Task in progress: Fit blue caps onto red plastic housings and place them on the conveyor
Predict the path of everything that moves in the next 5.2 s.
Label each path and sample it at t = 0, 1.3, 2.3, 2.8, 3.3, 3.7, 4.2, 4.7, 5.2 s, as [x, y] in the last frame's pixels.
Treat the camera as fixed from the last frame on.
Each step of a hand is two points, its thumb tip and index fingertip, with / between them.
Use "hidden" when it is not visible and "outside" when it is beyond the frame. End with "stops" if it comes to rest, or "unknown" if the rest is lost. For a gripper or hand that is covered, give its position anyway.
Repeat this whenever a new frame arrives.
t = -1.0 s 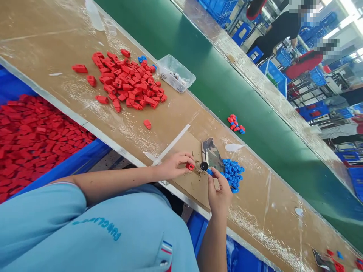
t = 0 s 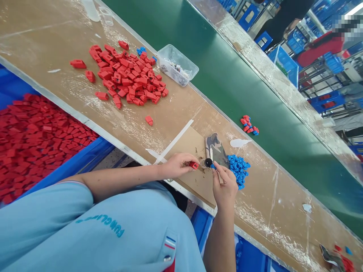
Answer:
red plastic housing: [194, 165] [193, 173] [199, 169] [198, 127] stops
blue plastic cap: [213, 166] [198, 175] [203, 172] [199, 122] stops
red plastic housing: [149, 120] [149, 120] [149, 120] [149, 120] [157, 124] [173, 138] [187, 159] [189, 162] [191, 165]
blue plastic cap: hidden hidden hidden [238, 187] [238, 190] [233, 181] [215, 167] [213, 166] [207, 172]
left hand: [195, 169]/[199, 167] [194, 175]/[198, 175] [196, 170]/[197, 170] [188, 135]/[194, 130] [157, 127]/[160, 125] [171, 140]/[177, 139] [187, 163]/[192, 161] [188, 165]/[196, 165] [190, 168]/[194, 166]
right hand: [216, 170]/[213, 163] [198, 179]/[198, 175] [232, 187]/[228, 178] [234, 186]/[235, 187] [236, 187]/[241, 183] [229, 182]/[234, 179] [217, 170]/[215, 165] [215, 169]/[211, 163] [208, 175]/[208, 169]

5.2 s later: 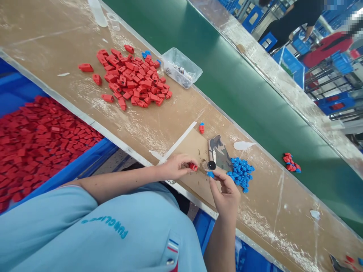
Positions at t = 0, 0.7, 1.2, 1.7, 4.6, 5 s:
red plastic housing: [193, 167] [192, 170] [190, 175] [192, 177] [205, 136] [205, 136]
blue plastic cap: [210, 175] [198, 174] [195, 177] [196, 180] [209, 138] [209, 138]
red plastic housing: hidden hidden hidden hidden [175, 130] [185, 154]
blue plastic cap: hidden hidden hidden hidden [241, 191] [225, 179]
left hand: [193, 170]/[197, 169] [193, 173]/[195, 171] [191, 177]/[192, 178] [193, 181]/[193, 181] [176, 134]/[178, 131] [182, 156]/[189, 158]
right hand: [211, 178]/[211, 172] [200, 177]/[199, 173] [197, 181]/[194, 177] [197, 185]/[198, 179] [236, 190]/[242, 189] [223, 181]/[225, 176]

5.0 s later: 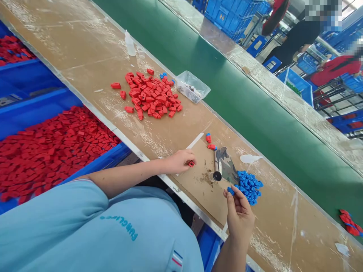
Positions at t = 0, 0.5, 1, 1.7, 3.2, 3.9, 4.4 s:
red plastic housing: [191, 162] [195, 169] [199, 175] [200, 174] [196, 189] [202, 166] [207, 147]
blue plastic cap: [231, 191] [227, 183] [222, 180] [222, 179] [204, 192] [208, 169] [211, 151]
left hand: [189, 165]/[195, 167] [195, 172]/[202, 173] [198, 179]/[205, 176] [197, 177]/[206, 175] [199, 191]/[196, 195] [204, 170]/[203, 172] [197, 151]/[203, 143]
right hand: [228, 193]/[231, 188] [227, 186]/[229, 180] [224, 182]/[223, 177] [224, 182]/[223, 176] [204, 193]/[202, 188] [236, 197]/[236, 189] [236, 197]/[238, 197]

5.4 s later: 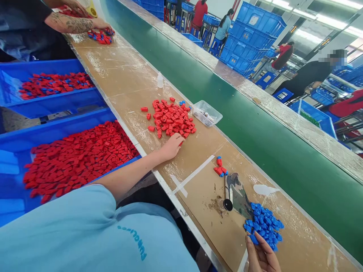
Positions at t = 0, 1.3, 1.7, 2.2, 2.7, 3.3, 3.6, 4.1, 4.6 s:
red plastic housing: [181, 142] [211, 199] [211, 200] [210, 205] [209, 206] [209, 226] [204, 239] [216, 181] [215, 172]
blue plastic cap: [254, 239] [233, 209] [235, 209] [222, 214] [214, 211] [214, 232] [216, 210] [220, 184] [218, 176]
left hand: [178, 145]/[184, 143] [209, 204]/[214, 205] [209, 204]/[214, 205] [208, 209]/[212, 206] [209, 210]/[211, 211] [210, 230]/[207, 233] [209, 251]/[206, 256] [215, 184]/[213, 185] [190, 139]/[189, 136]
right hand: [248, 237]/[256, 233] [235, 213]/[234, 206] [236, 214]/[235, 207] [223, 219]/[224, 213] [215, 216]/[215, 211] [221, 226]/[215, 212] [214, 233]/[209, 204] [250, 238]/[256, 238] [246, 238]/[251, 242]

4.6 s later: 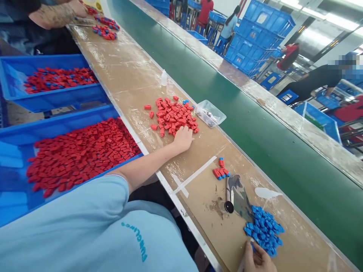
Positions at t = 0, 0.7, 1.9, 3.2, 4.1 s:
red plastic housing: hidden [204, 180] [211, 199] [208, 206] hidden
blue plastic cap: [252, 246] [249, 233] [234, 212] [213, 212] hidden
left hand: [192, 138]/[191, 135] [202, 184]/[206, 184] [210, 201]/[221, 199] [208, 210]/[211, 210] [211, 247]/[210, 255]
right hand: [246, 240]/[251, 244] [245, 233]/[248, 230] [236, 216]/[232, 202] [214, 215]/[214, 208] [213, 238]/[210, 205]

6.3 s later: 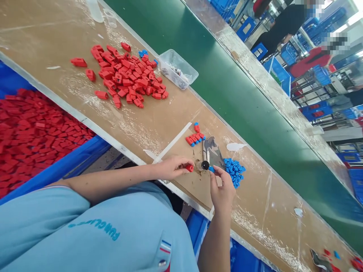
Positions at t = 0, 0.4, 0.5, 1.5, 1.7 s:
blue plastic cap: [212, 169] [209, 168] [209, 168] [193, 173] [192, 175]
right hand: [212, 171]/[212, 167] [211, 170]/[208, 165] [211, 170]/[208, 165] [194, 177]/[194, 172] [194, 179]/[193, 174]

